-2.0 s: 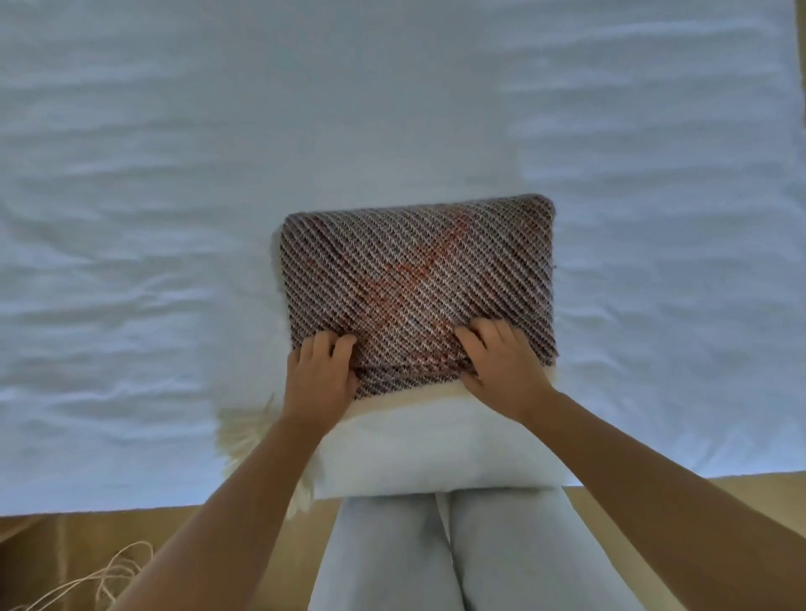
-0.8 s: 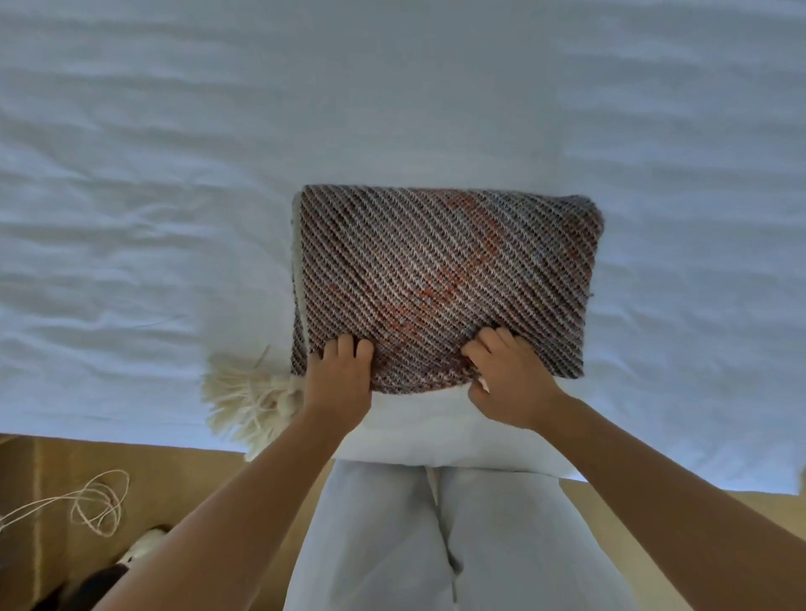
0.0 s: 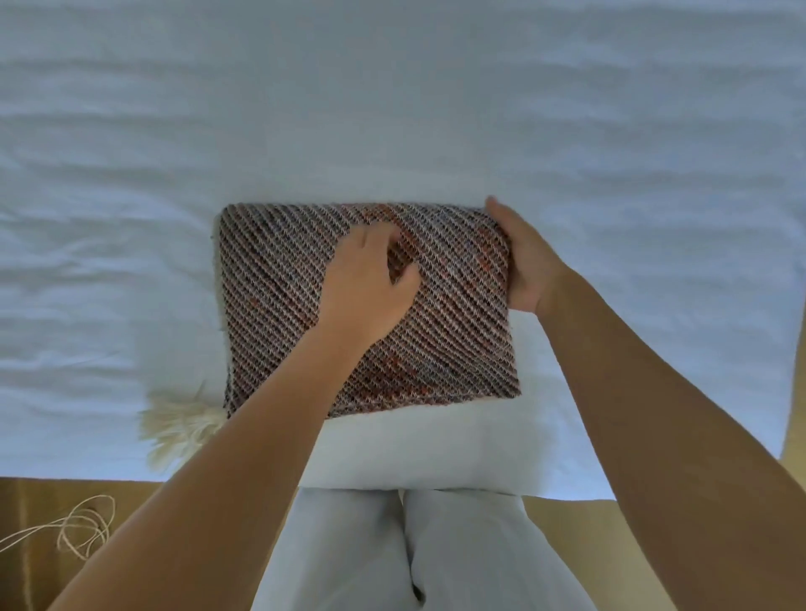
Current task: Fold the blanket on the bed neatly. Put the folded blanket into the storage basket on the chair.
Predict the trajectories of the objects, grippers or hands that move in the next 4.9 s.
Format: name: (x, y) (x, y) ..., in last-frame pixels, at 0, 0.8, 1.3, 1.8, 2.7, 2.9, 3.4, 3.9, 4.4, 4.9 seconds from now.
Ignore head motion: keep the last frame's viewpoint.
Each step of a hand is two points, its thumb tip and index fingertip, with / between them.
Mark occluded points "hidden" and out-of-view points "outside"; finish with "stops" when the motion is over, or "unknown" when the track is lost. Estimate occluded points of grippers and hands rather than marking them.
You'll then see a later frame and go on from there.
folded grey-orange knit blanket: (368, 305) (376, 299) (380, 300) (375, 297) (381, 300) (378, 298) (388, 299) (377, 301) (411, 442) outside
left hand: (419, 257)/(398, 226) (439, 283)/(408, 216) (375, 261)/(365, 210) (242, 252)/(197, 213) (381, 289)/(342, 248) (385, 291)/(343, 249) (354, 347)/(302, 304) (303, 309)/(255, 304) (331, 423)/(312, 382) outside
right hand: (480, 200)/(450, 227) (477, 302)/(480, 309) (365, 262)/(377, 220) (355, 257)/(374, 209) (408, 235)/(422, 191) (451, 239)/(488, 191) (431, 323)/(487, 281) (441, 303)/(500, 299) (503, 478)/(542, 461) outside

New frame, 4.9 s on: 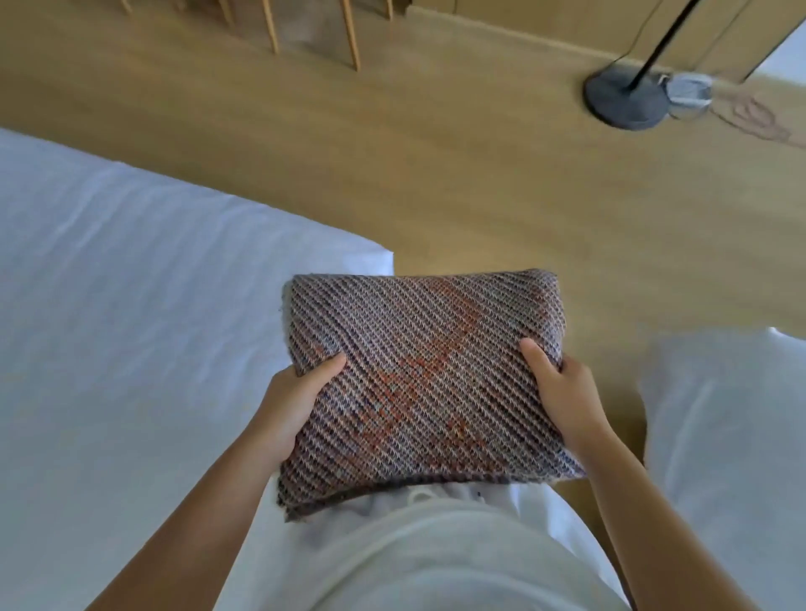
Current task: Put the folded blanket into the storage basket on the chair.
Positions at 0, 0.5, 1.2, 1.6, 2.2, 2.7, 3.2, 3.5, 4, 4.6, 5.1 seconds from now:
folded grey-orange knit blanket: (426, 382) (668, 274) outside outside outside outside outside outside outside outside hidden
left hand: (349, 349)/(339, 356) (584, 240)/(574, 244) outside/(805, 131) outside outside outside outside outside outside outside unknown
right hand: (522, 340)/(516, 366) (721, 315)/(699, 329) outside outside outside outside outside outside outside outside unknown

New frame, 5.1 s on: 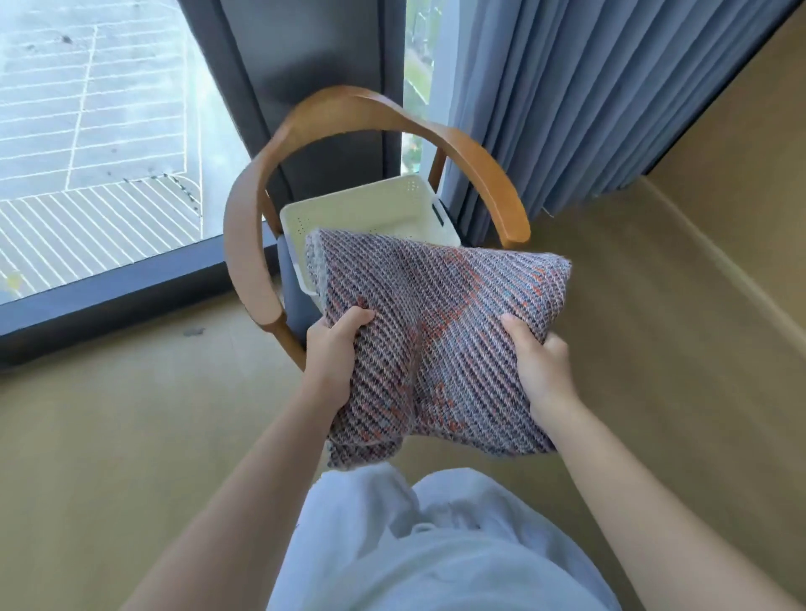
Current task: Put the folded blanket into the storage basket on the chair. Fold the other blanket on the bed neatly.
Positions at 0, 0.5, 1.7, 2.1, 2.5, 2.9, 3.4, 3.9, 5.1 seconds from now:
folded grey-orange knit blanket: (435, 343) (402, 161) (367, 210) (365, 206) (367, 228) (368, 221) (370, 226) (382, 219) hidden
left hand: (371, 316)/(373, 315) (360, 153)/(366, 153) (322, 256)/(319, 260) (338, 247)/(307, 216) (366, 285)/(331, 250) (382, 273)/(337, 259) (377, 278)/(341, 271) (442, 324)/(446, 321) outside
right hand: (501, 315)/(501, 328) (455, 162)/(458, 175) (409, 218)/(428, 215) (387, 238)/(402, 207) (397, 279)/(396, 236) (374, 273)/(393, 244) (384, 269)/(398, 251) (460, 350)/(457, 355) outside

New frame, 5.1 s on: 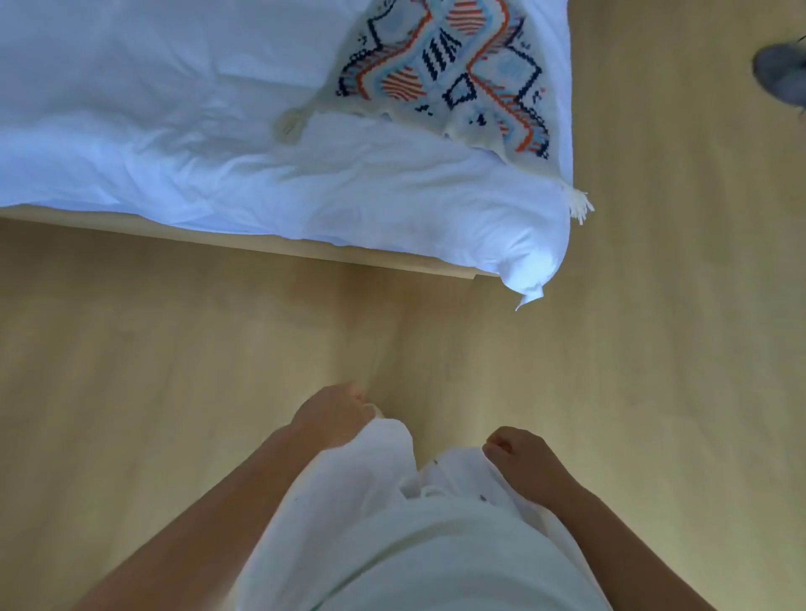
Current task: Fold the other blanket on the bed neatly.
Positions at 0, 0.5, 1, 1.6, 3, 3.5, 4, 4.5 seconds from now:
cream geometric-patterned tasseled blanket: (451, 57) (451, 57) (451, 57) (397, 51) (414, 90) (403, 109) (401, 135) (401, 135)
left hand: (369, 403)/(367, 403) (379, 186)/(372, 198) (340, 96)/(322, 92) (274, 96)/(269, 99) (463, 191)/(467, 183) (508, 214)/(496, 191) (589, 244)/(570, 245) (703, 152)/(711, 153)
right hand: (490, 446)/(493, 461) (473, 192)/(470, 197) (382, 122)/(384, 111) (327, 111)/(323, 116) (554, 195)/(540, 191) (554, 214)/(541, 200) (596, 227)/(583, 226) (770, 118)/(772, 119)

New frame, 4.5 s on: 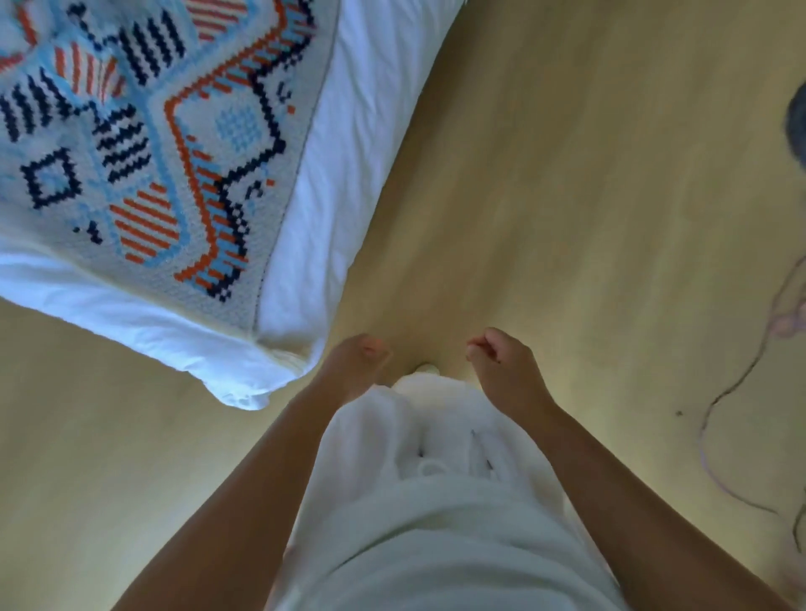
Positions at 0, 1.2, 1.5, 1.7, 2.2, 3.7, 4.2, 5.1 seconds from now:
cream geometric-patterned tasseled blanket: (126, 107) (126, 107) (171, 133) (170, 147) (177, 153) (200, 58) (185, 41) (172, 83)
left hand: (381, 356)/(385, 365) outside outside outside outside outside outside outside
right hand: (472, 347)/(465, 354) outside outside outside outside outside outside outside

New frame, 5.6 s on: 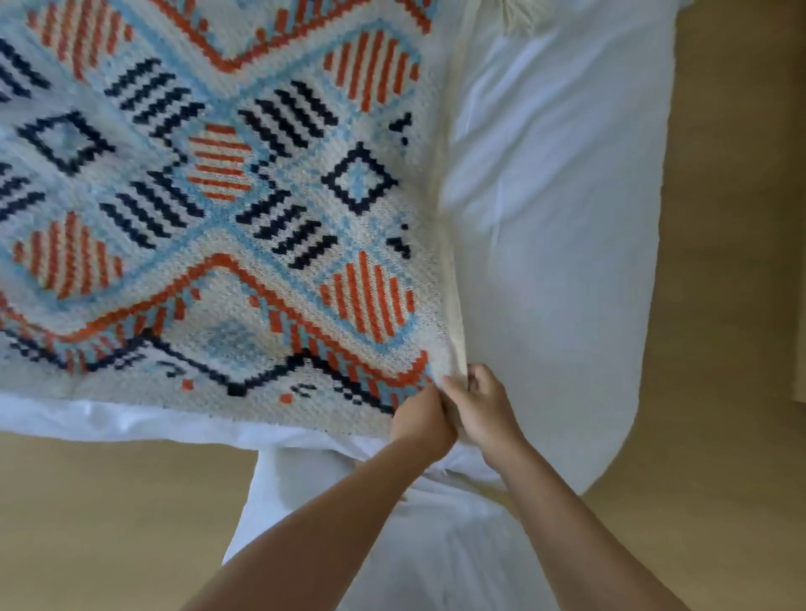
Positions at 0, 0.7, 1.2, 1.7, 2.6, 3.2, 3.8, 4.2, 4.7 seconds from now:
cream geometric-patterned tasseled blanket: (113, 157) (138, 195) (22, 190) outside outside outside outside outside outside
left hand: (441, 410)/(444, 413) (405, 414)/(403, 419) (244, 429)/(257, 414) outside outside outside outside outside outside
right hand: (440, 376)/(446, 382) (414, 397)/(428, 412) (279, 365)/(294, 390) outside outside outside outside (17, 365)/(8, 382) (55, 393)/(83, 384)

